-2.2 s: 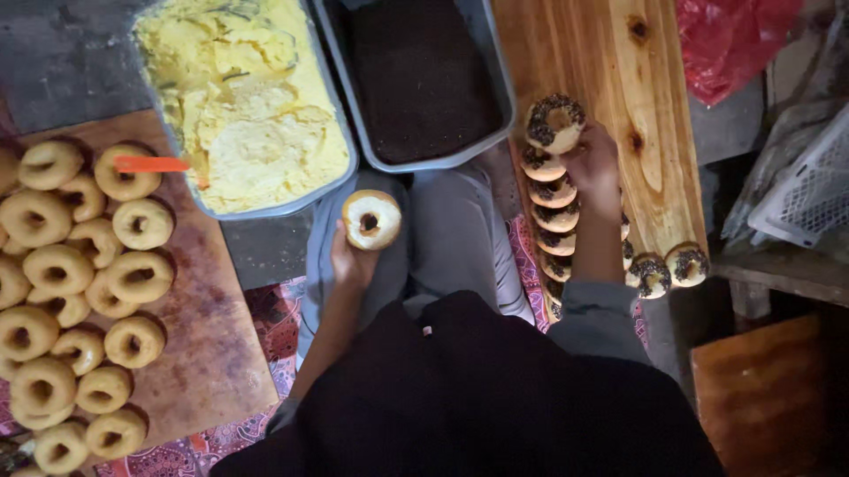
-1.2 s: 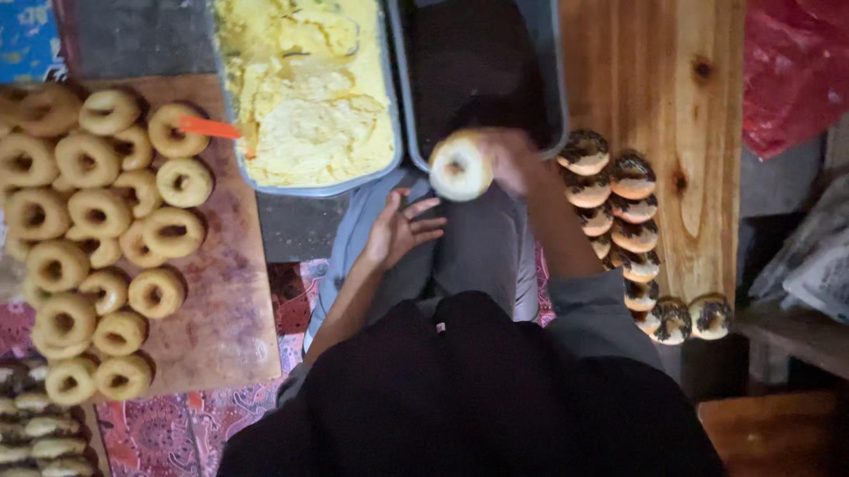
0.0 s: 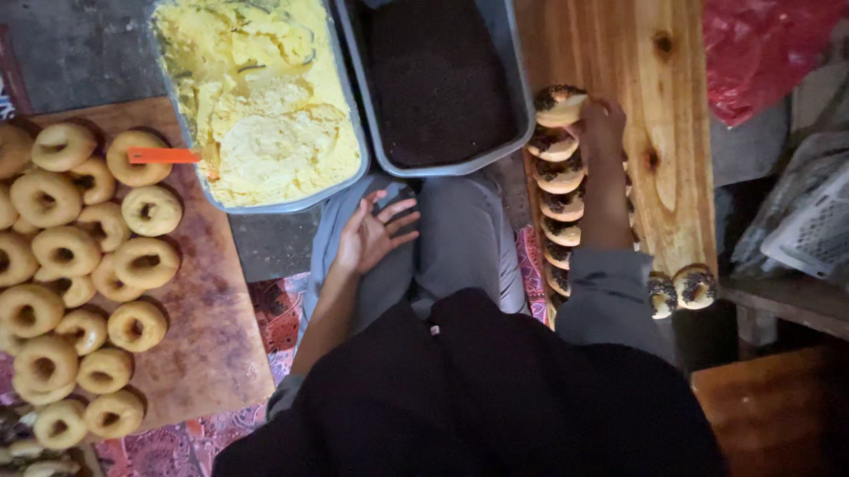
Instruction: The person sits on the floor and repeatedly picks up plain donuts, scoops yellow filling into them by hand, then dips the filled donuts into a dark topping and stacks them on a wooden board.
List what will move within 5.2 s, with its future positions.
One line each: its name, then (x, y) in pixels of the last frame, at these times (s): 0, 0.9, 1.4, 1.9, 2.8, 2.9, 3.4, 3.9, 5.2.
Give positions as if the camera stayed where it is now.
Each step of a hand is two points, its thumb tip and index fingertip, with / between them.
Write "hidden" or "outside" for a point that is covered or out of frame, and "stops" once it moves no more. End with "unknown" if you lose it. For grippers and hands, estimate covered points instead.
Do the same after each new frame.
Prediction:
golden ring donut: (137, 326) (137, 326) (137, 326) (137, 326) (368, 224) (386, 213) (316, 236) (272, 164) (293, 232)
golden ring donut: (146, 262) (146, 262) (146, 262) (146, 262) (310, 244) (312, 255) (302, 270) (271, 229) (283, 236)
left hand: (361, 202)/(384, 193) (356, 214)/(373, 202) (213, 338)/(228, 323) (104, 365)/(110, 365) (284, 281)/(275, 261) (268, 282)/(284, 266) (234, 286)/(268, 260) (199, 258)/(225, 230) (223, 269)/(250, 246)
right hand: (584, 103)/(586, 93) (525, 147)/(573, 91) (522, 120)/(577, 79) (483, 147)/(522, 120) (311, 268)/(306, 245) (328, 261)/(317, 247) (285, 298)/(263, 275) (238, 220)/(213, 204) (269, 267)/(263, 246)

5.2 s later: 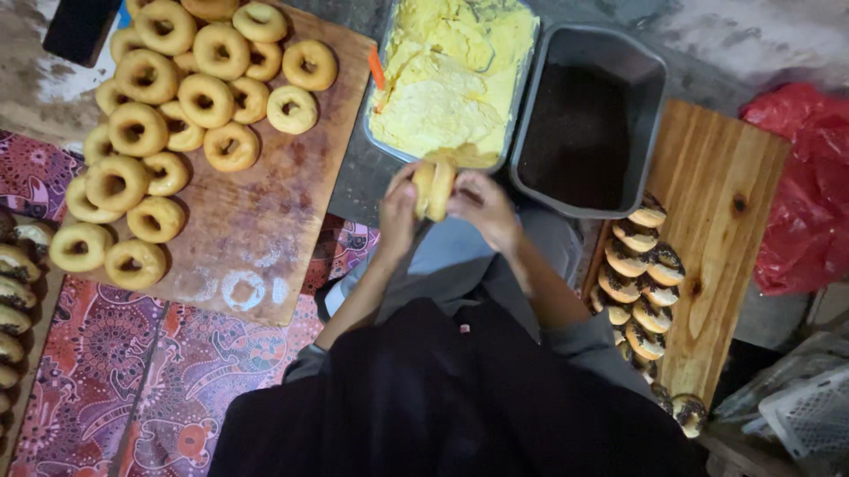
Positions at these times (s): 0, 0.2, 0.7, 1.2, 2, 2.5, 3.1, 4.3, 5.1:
golden ring donut: (442, 189) (435, 189) (475, 190) (565, 163) (668, 181) (661, 189) stops
golden ring donut: (423, 189) (416, 191) (440, 205) (487, 235) (488, 225) (519, 242) (566, 166) (675, 158) (665, 158)
left hand: (409, 183)/(425, 178) (401, 180)/(429, 174) (415, 186)/(448, 183) (467, 211)/(495, 218) (468, 199)/(498, 217) (517, 211)/(529, 215) (504, 197)/(524, 204) (508, 186)/(534, 193) (289, 108)/(284, 114)
right hand: (448, 200)/(450, 182) (441, 209)/(443, 181) (491, 212)/(487, 180) (573, 180)/(569, 164) (684, 190)/(699, 183) (592, 225)/(584, 214) (567, 175)/(563, 160) (690, 166)/(692, 164) (642, 243)/(638, 241)

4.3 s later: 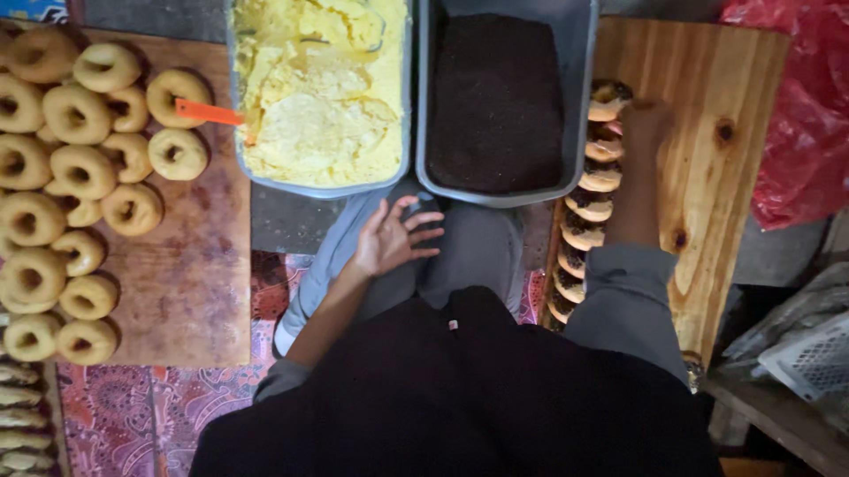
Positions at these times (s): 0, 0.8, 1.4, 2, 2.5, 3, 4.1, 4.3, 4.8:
golden ring donut: (608, 99) (591, 113) stops
pale ring donut: (176, 154) (176, 154) (180, 108) (336, 199) (295, 123) (287, 145) (342, 236) (335, 245) (346, 224)
golden ring donut: (179, 98) (179, 98) (140, 105) (298, 245) (278, 213) (283, 202) (323, 231) (316, 236) (331, 233)
left hand: (381, 201)/(415, 201) (139, 159)/(139, 165) (152, 110)/(119, 114) (240, 245)/(262, 231) (202, 216)/(241, 195) (215, 209)/(244, 186) (302, 280)/(298, 235) (269, 264)/(292, 223) (279, 249)/(315, 226)
right hand: (627, 105)/(630, 101) (565, 221)/(561, 219) (444, 193)/(444, 184) (299, 235)/(313, 204) (268, 165)/(253, 137) (262, 186)/(245, 159) (323, 272)/(328, 230) (325, 285)/(317, 255) (330, 274)/(318, 237)

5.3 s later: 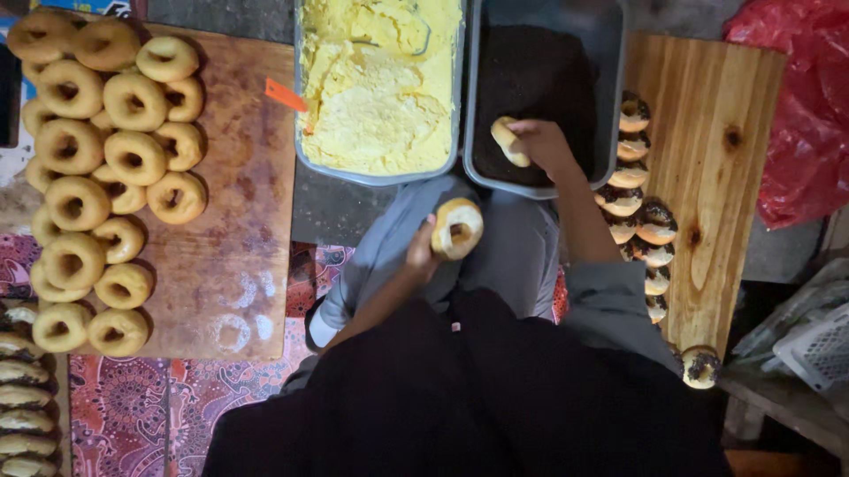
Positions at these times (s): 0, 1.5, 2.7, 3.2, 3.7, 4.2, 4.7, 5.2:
pale ring donut: (509, 140) (633, 77) stops
golden ring donut: (456, 229) (456, 208) (523, 136) (682, 116) (629, 53) stops
left hand: (427, 213)/(447, 211) (429, 192)/(463, 192) (450, 183)/(476, 191) (456, 174)/(483, 180) (455, 162)/(487, 171) (451, 163)/(483, 172) (451, 166)/(485, 174) (459, 177)/(488, 184)
right hand: (513, 146)/(508, 128) (656, 94)/(659, 88) (540, 132)/(529, 124) (704, 126)/(712, 110) (655, 48)/(661, 37) (613, 88)/(664, 54) (621, 145)/(646, 139) (493, 259)/(499, 244)

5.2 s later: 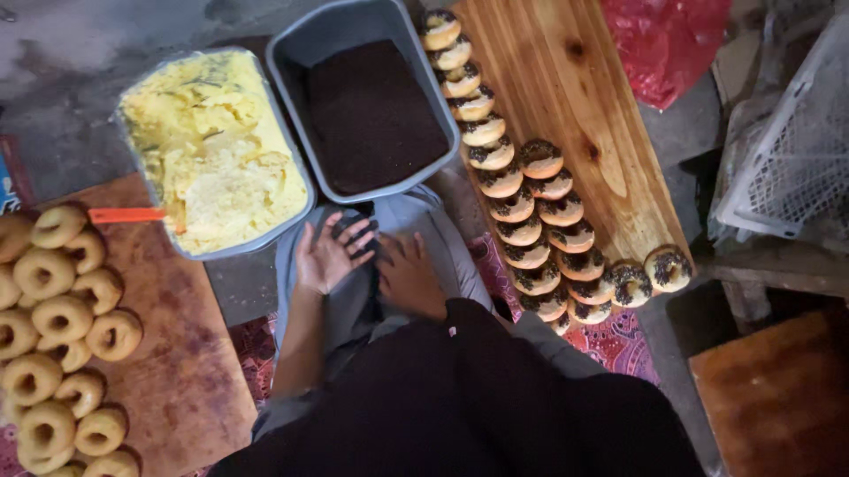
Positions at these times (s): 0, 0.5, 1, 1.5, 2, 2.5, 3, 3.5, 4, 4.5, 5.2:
golden ring donut: (111, 468) (111, 468) (111, 468) (166, 473) (165, 451) (144, 467) (142, 458) (151, 446) (245, 396) (255, 327) (236, 317)
pale ring donut: outside outside outside outside outside outside outside outside (206, 433) (267, 283) (190, 258)
left hand: (305, 224)/(340, 216) (280, 265)/(306, 252) (132, 432)/(140, 421) outside outside outside outside (144, 471)/outside (226, 426)/(202, 439) (237, 349)/(224, 365) (179, 348)/(194, 324)
right hand: (382, 280)/(380, 264) (381, 275)/(380, 264) (225, 323)/(201, 316) (185, 394)/(152, 394) (233, 382)/(215, 377) (268, 342)/(257, 339) (266, 341)/(264, 339) (272, 338)/(269, 335) (250, 368)/(241, 359) (261, 296)/(247, 280) (201, 283)/(174, 274)

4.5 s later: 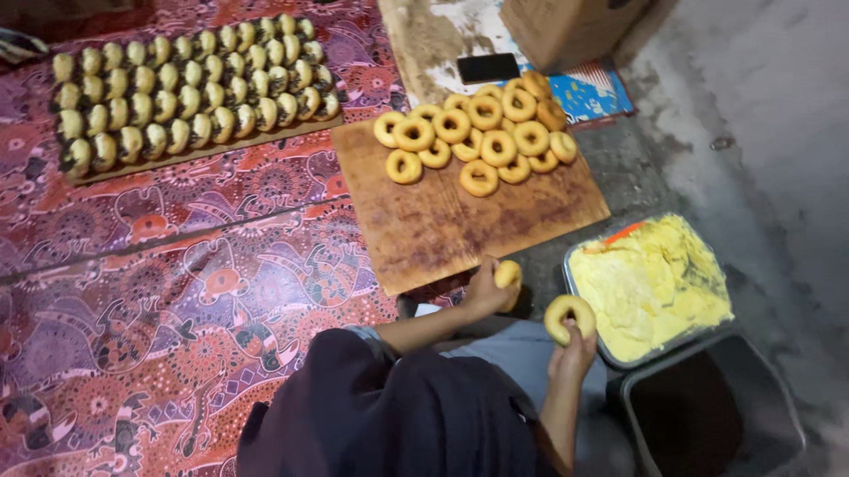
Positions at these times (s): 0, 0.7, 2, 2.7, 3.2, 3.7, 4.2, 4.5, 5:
golden ring donut: (505, 282) (509, 265) (544, 285) (550, 282) (563, 272) (538, 268) (549, 270) (556, 289) (580, 332)
pale ring donut: (569, 319) (620, 268) (633, 276) (625, 288) (604, 281) (633, 267) (609, 267) (641, 298) (665, 380)
left hand: (516, 287)/(499, 270) (522, 239)/(534, 249) (555, 251)/(573, 269) (569, 253)/(587, 272) (588, 260)/(594, 255) (546, 233)/(565, 248) (566, 248)/(584, 265) (573, 265)/(589, 281) (608, 311)/(621, 329)
right hand: (566, 318)/(576, 306) (594, 282)/(609, 267) (601, 288)/(616, 274) (592, 307)/(619, 286) (590, 291)/(607, 281) (608, 271)/(623, 262) (588, 290)/(609, 272) (606, 313)/(632, 297) (651, 402)/(669, 384)

